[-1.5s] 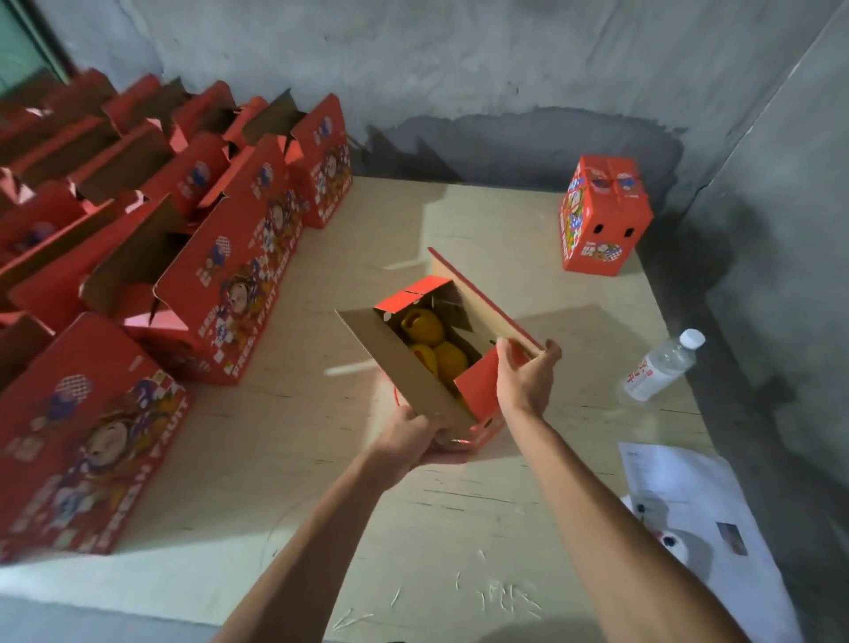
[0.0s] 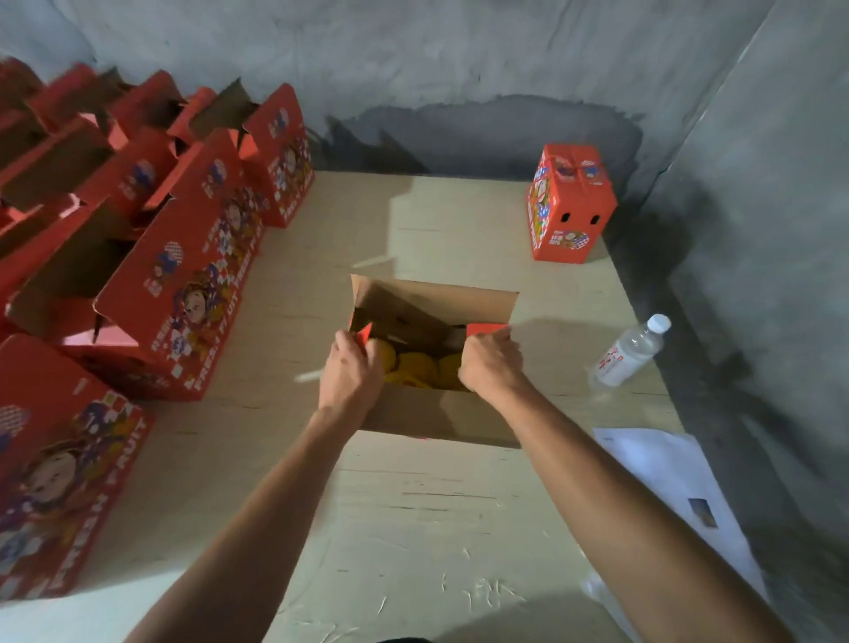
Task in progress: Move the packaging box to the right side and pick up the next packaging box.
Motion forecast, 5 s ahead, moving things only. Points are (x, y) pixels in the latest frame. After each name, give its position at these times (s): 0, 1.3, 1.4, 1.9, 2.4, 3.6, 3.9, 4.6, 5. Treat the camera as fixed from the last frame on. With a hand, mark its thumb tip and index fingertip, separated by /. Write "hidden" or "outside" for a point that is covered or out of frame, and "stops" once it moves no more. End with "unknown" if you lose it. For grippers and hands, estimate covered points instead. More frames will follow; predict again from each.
left hand: (371, 342)/(360, 349) (375, 336)/(360, 318) (377, 335)/(360, 312) (382, 328)/(337, 271) (379, 339)/(360, 304) (390, 349)/(378, 318) (390, 348)/(379, 318) (391, 356)/(378, 326) (328, 342)/(311, 333)
right hand: (479, 365)/(491, 345) (493, 329)/(523, 303) (491, 330)/(521, 300) (468, 344)/(520, 281) (485, 333)/(506, 289) (471, 344)/(495, 311) (487, 329)/(520, 317) (485, 348)/(483, 325) (489, 347)/(487, 321)

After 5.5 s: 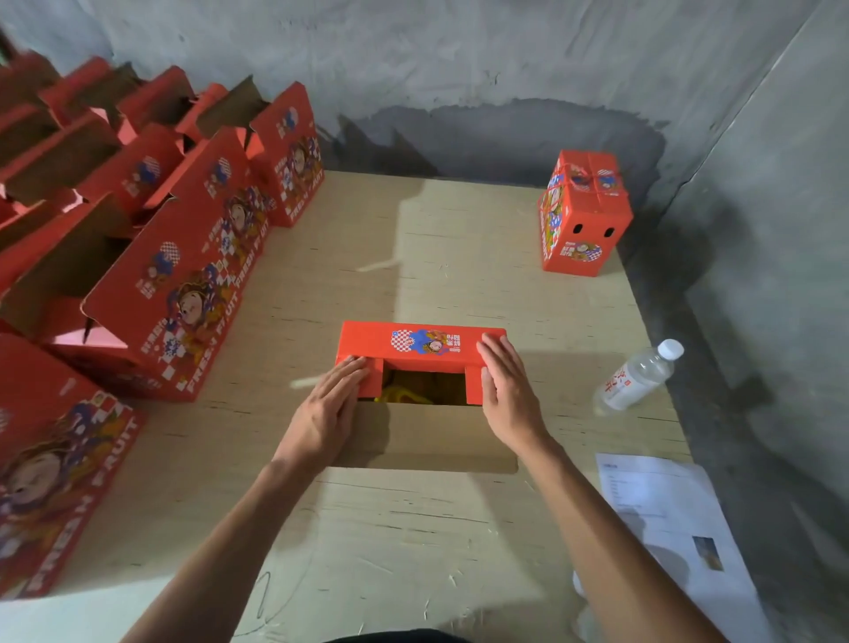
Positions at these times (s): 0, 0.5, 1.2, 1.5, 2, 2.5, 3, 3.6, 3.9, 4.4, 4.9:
red cardboard fruit gift box: (423, 394) (424, 386) (425, 386) (420, 383) (419, 377) (419, 377) (424, 375) (421, 396) (415, 411) (412, 420) (408, 435)
left hand: (353, 390)/(363, 374) (343, 419)/(359, 377) (380, 368)/(375, 342) (423, 361)/(422, 349) (426, 359)/(425, 353) (426, 358)/(426, 331) (430, 344)/(422, 314) (421, 327)/(369, 302) (411, 340)/(363, 342) (385, 365)/(358, 383) (383, 313)/(381, 317)
right hand: (489, 368)/(483, 341) (532, 416)/(496, 385) (488, 368)/(490, 347) (463, 356)/(465, 354) (465, 352)/(470, 363) (463, 356)/(467, 330) (461, 337)/(479, 330) (491, 353)/(494, 358) (470, 384)/(478, 413) (437, 359)/(442, 372) (376, 304)/(392, 346)

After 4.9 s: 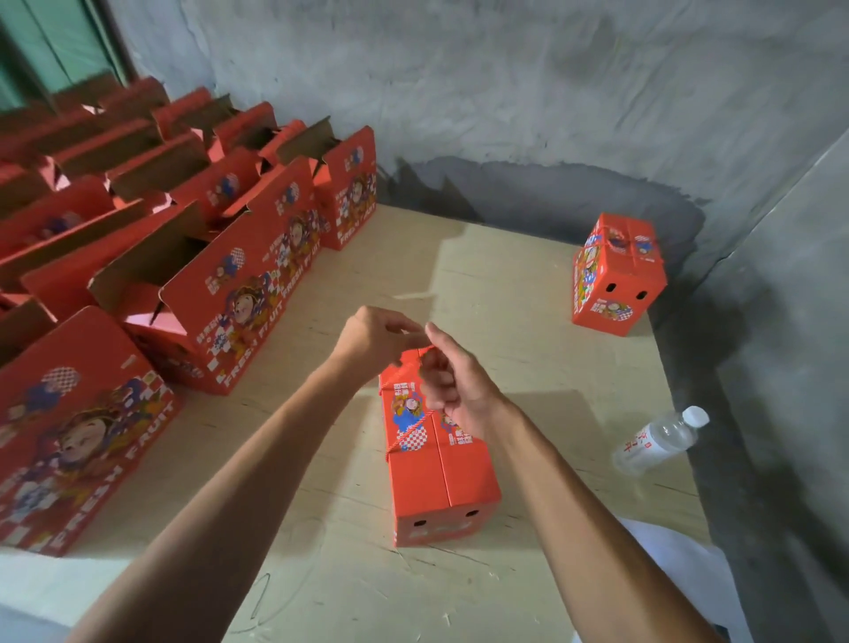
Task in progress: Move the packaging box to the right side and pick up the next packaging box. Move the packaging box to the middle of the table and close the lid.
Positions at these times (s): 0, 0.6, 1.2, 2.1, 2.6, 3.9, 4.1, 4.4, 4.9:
red cardboard fruit gift box: (436, 448) (456, 386) (519, 321) (561, 279) (558, 273) (566, 266) stops
red cardboard fruit gift box: (73, 427) (73, 427) (73, 427) (73, 427) (73, 427) (73, 427) (73, 427) (88, 443) (102, 445)
left hand: (424, 336)/(421, 340) (480, 323)/(442, 266) (557, 310)/(511, 246) (581, 259)/(561, 231) (589, 225)/(587, 213) (266, 341)/(268, 326) (60, 347)/(66, 329) outside outside
right hand: (420, 326)/(429, 367) (464, 241)/(464, 260) (539, 175)/(538, 195) (598, 198)/(598, 206) (598, 218)/(595, 208) (273, 371)/(294, 357) (79, 383)/(117, 366) outside/(56, 349) (31, 397)/(86, 371)

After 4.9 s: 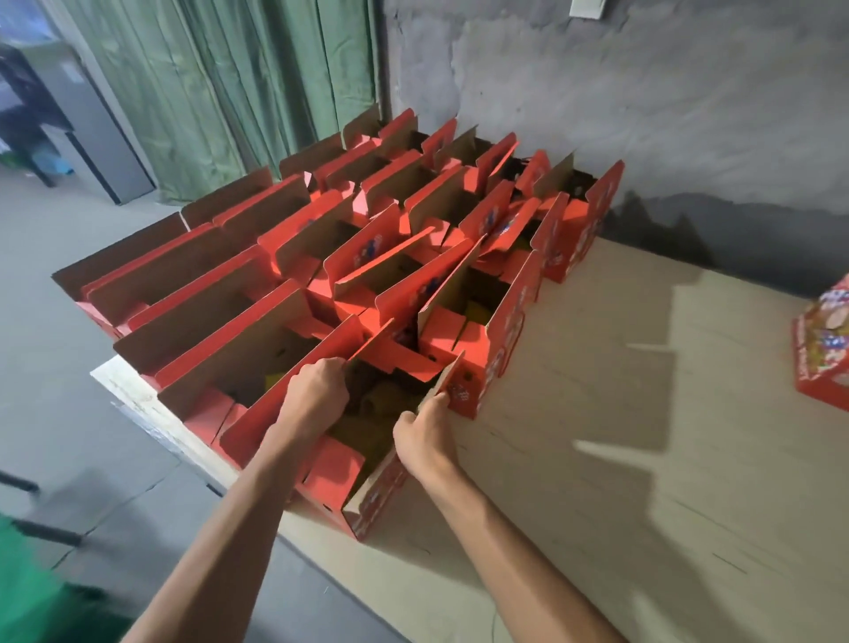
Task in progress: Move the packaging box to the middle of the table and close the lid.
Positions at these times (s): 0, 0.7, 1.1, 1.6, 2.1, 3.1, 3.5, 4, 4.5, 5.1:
red cardboard fruit gift box: (371, 440) (598, 546) (756, 587) (758, 556) (759, 567) (782, 577) (758, 570) (767, 569) (756, 571) (752, 573)
left hand: (332, 375)/(347, 383) (599, 461)/(595, 468) (751, 506)/(742, 496) (742, 514)/(727, 434) (754, 548)/(712, 481) (785, 562)/(780, 508) (720, 500)/(714, 475) (743, 495)/(713, 432) (809, 566)/(757, 488) (777, 544)/(755, 484)
right hand: (410, 415)/(435, 396) (731, 529)/(730, 521) outside outside outside/(830, 470) outside outside outside outside outside

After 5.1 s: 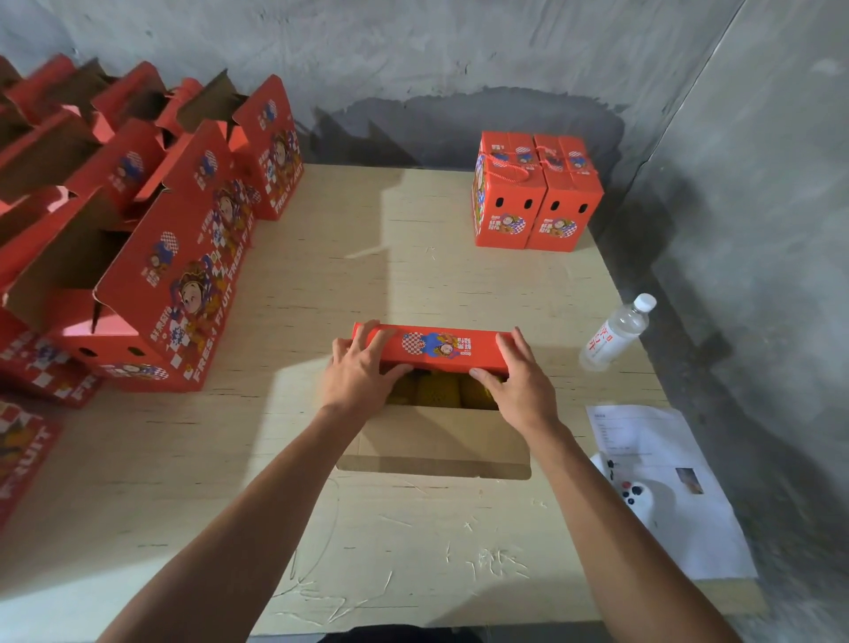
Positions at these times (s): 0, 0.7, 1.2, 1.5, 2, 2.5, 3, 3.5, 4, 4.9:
left hand: (412, 367)/(392, 329) (411, 366)/(389, 329) (344, 341)/(331, 339) (382, 355)/(377, 372) (373, 377)/(387, 374) (336, 414)/(361, 391) (385, 363)/(351, 327) (424, 364)/(418, 373) (428, 366)/(424, 370) (439, 356)/(416, 327)
right hand: (474, 369)/(500, 335) (487, 357)/(481, 342) (484, 370)/(479, 339) (489, 372)/(478, 342) (490, 377)/(485, 356) (548, 422)/(506, 384) (495, 370)/(513, 348) (469, 361)/(478, 373) (471, 360)/(478, 371) (471, 370)/(475, 347)

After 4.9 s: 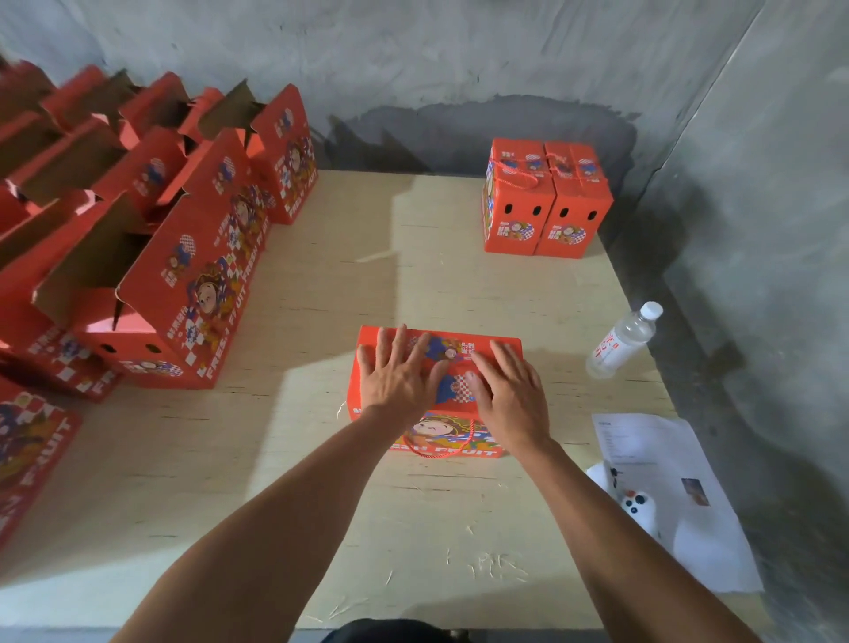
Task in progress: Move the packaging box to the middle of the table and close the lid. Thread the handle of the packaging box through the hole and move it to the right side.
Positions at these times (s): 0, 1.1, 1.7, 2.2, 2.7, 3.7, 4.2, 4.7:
red cardboard fruit gift box: (436, 391) (441, 384) (426, 373) (423, 372) (405, 364) (448, 153) (465, 166) (468, 129)
left hand: (443, 359)/(422, 331) (405, 351)/(378, 322) (421, 349)/(407, 377) (421, 316)/(430, 320) (383, 266)/(391, 263) (465, 199)/(475, 180) (481, 184)/(488, 166) (462, 123)/(475, 103)
right hand: (475, 374)/(479, 351) (486, 374)/(476, 404) (446, 334)/(472, 368) (447, 310)/(450, 335) (399, 242)/(409, 258) (442, 74)/(445, 87) (473, 116)/(471, 122) (457, 85)/(454, 92)

